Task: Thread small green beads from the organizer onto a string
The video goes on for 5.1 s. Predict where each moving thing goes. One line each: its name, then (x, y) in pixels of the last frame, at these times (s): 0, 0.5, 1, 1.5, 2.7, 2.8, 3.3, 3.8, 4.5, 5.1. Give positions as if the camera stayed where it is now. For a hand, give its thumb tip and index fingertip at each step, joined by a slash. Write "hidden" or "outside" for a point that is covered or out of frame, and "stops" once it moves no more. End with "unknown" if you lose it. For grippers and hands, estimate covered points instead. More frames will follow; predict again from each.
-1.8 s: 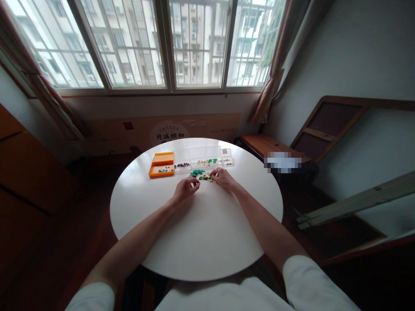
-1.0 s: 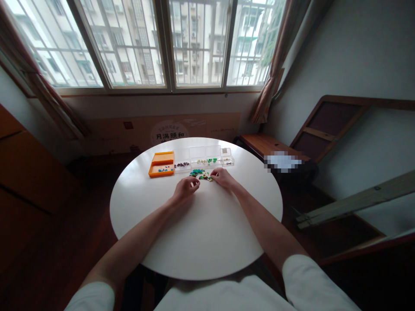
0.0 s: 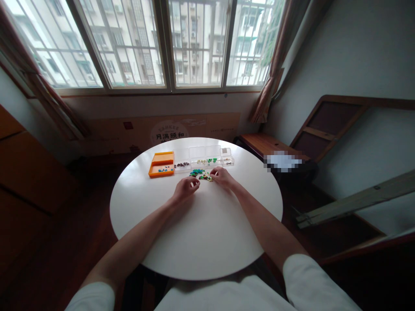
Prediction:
right hand: (211, 175)/(210, 176) (205, 179)/(205, 178) (204, 185)/(203, 184) stops

